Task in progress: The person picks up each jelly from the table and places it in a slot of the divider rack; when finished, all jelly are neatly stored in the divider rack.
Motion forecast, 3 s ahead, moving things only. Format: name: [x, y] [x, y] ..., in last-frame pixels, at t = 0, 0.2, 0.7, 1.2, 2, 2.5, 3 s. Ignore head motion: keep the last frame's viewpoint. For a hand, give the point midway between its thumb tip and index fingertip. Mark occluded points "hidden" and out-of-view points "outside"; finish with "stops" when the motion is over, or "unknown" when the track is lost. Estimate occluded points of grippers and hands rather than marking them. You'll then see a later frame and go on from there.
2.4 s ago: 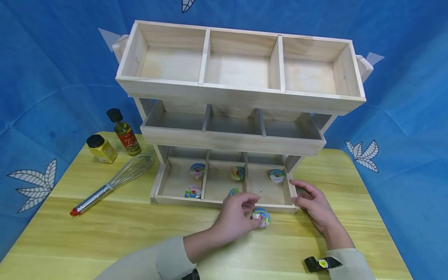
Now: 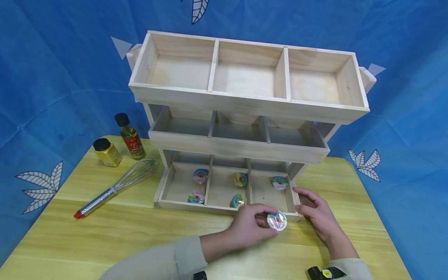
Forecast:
jelly cup with colorful foil lid: [277, 221] [280, 212] [282, 196] [282, 199] [283, 204] stops
left hand: [279, 222] [282, 213] [286, 197] [285, 199] stops

